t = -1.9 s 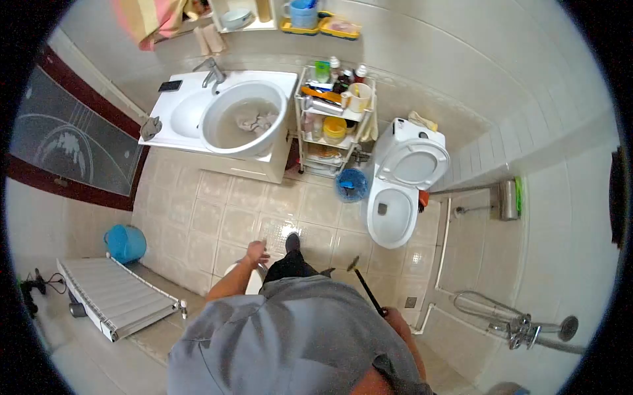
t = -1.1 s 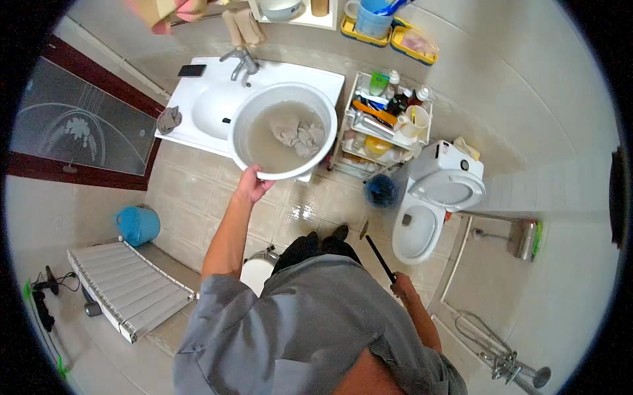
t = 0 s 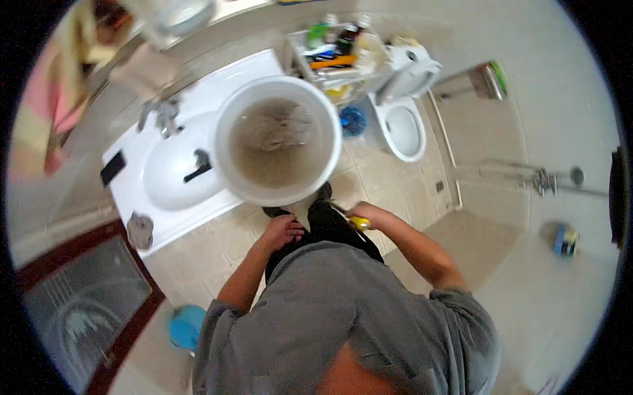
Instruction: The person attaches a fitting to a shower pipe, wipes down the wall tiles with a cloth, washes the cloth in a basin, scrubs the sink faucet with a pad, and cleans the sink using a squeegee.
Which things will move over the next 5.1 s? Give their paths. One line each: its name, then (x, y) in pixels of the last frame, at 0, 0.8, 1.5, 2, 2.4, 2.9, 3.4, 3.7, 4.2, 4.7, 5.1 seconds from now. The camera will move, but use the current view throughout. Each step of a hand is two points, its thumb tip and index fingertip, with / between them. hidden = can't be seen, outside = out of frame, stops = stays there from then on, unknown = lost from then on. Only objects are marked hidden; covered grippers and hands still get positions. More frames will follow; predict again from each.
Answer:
black squeegee with yellow grip: (346, 214) (401, 196) (402, 190) (502, 186) (337, 102) (217, 124) (229, 130) (226, 133) (227, 135) (223, 140) (216, 146)
left hand: (290, 215)/(294, 218) (248, 185)/(253, 183) (218, 178)/(208, 174) (208, 181)/(206, 169) (281, 134)/(260, 90) (221, 111)/(214, 116) (230, 110)/(221, 118) (226, 111)/(218, 119) (226, 113)/(218, 120) (221, 117)/(213, 124) (218, 121)/(209, 129)
right hand: (347, 219)/(346, 219) (400, 194)/(394, 192) (394, 183)/(396, 178) (583, 232)/(574, 226) (497, 131)/(458, 124) (229, 163)/(224, 130) (264, 137)/(257, 147) (252, 146)/(248, 138) (255, 151)/(251, 142) (251, 156)/(249, 147) (241, 169)/(240, 158)

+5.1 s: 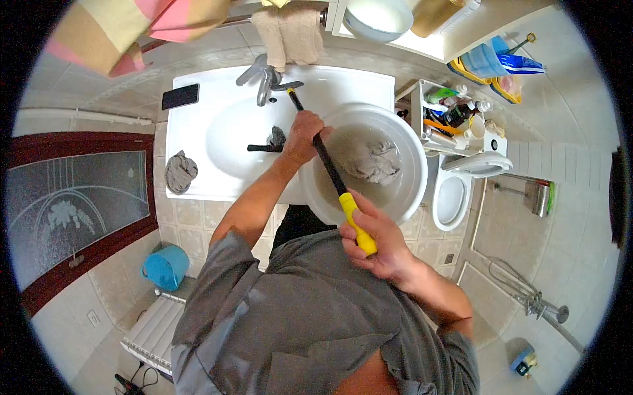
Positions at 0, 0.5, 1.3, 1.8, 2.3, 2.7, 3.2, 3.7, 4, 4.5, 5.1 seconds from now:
black squeegee with yellow grip: (327, 161) (340, 163) (318, 165) (284, 175) (292, 177) (282, 180) (279, 178) (280, 178) (269, 176) (292, 174) (306, 166)
left hand: (331, 130)/(319, 132) (343, 135)/(331, 135) (328, 134)/(319, 132) (302, 137)/(301, 135) (310, 143)/(302, 137) (304, 146)/(295, 142) (301, 148)/(291, 144) (302, 146)/(293, 141) (294, 147)/(285, 142) (295, 148)/(298, 143) (293, 140)/(308, 131)
right hand: (359, 212)/(350, 191) (371, 215)/(363, 194) (333, 221)/(331, 201) (271, 232)/(271, 220) (283, 235)/(284, 228) (267, 236)/(268, 227) (264, 235)/(264, 230) (266, 234)/(266, 228) (249, 233)/(255, 219) (283, 239)/(300, 219) (312, 236)/(328, 211)

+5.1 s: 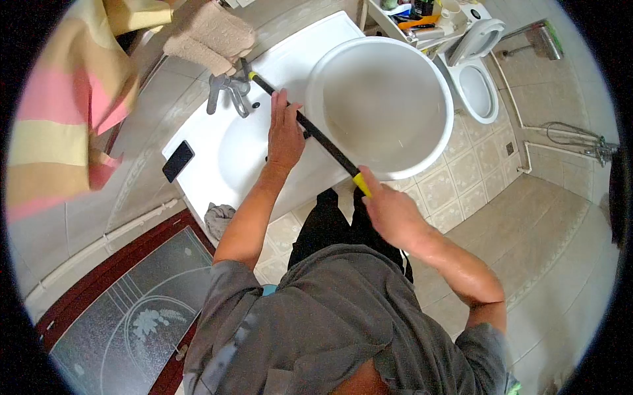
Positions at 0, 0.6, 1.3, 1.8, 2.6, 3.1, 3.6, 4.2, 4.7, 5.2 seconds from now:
black squeegee with yellow grip: (319, 137) (327, 129) (326, 153) (303, 173) (302, 148) (305, 129) (308, 122) (305, 122) (305, 117) (307, 117)
left hand: (293, 124)/(299, 106) (298, 121)/(304, 99) (298, 140)/(297, 127) (288, 163)/(288, 156) (296, 144)/(290, 141) (295, 130)/(293, 124) (294, 125)/(294, 119) (295, 125)/(293, 119) (294, 120)/(293, 113) (296, 121)/(295, 114)
right hand: (370, 201)/(369, 167) (384, 195)/(379, 160) (386, 205)/(376, 189) (364, 219)/(359, 210) (389, 203)/(364, 184) (402, 172)/(377, 151) (413, 157)/(392, 137) (405, 160)/(381, 140) (406, 148)/(384, 127) (409, 148)/(388, 127)

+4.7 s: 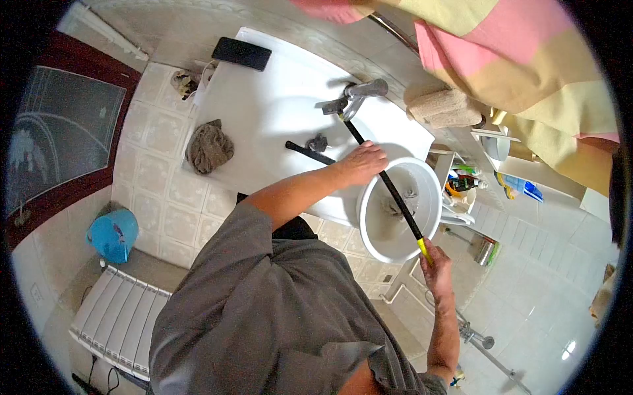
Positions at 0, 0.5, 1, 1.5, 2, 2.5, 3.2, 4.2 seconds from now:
black squeegee with yellow grip: (389, 183) (387, 183) (384, 187) (381, 186) (353, 188) (346, 188) (323, 181) (320, 171)
left hand: (373, 170)/(378, 167) (372, 171)/(377, 167) (368, 171)/(373, 169) (365, 169)/(369, 168) (345, 172)/(349, 171) (338, 168)/(340, 168) (321, 158)/(323, 159) (319, 153)/(321, 154)
right hand: (423, 257)/(426, 240) (421, 256)/(424, 240) (415, 258)/(418, 241) (408, 259)/(412, 244) (365, 271)/(374, 251) (351, 270)/(361, 250) (310, 264)/(325, 245) (299, 259)/(319, 241)

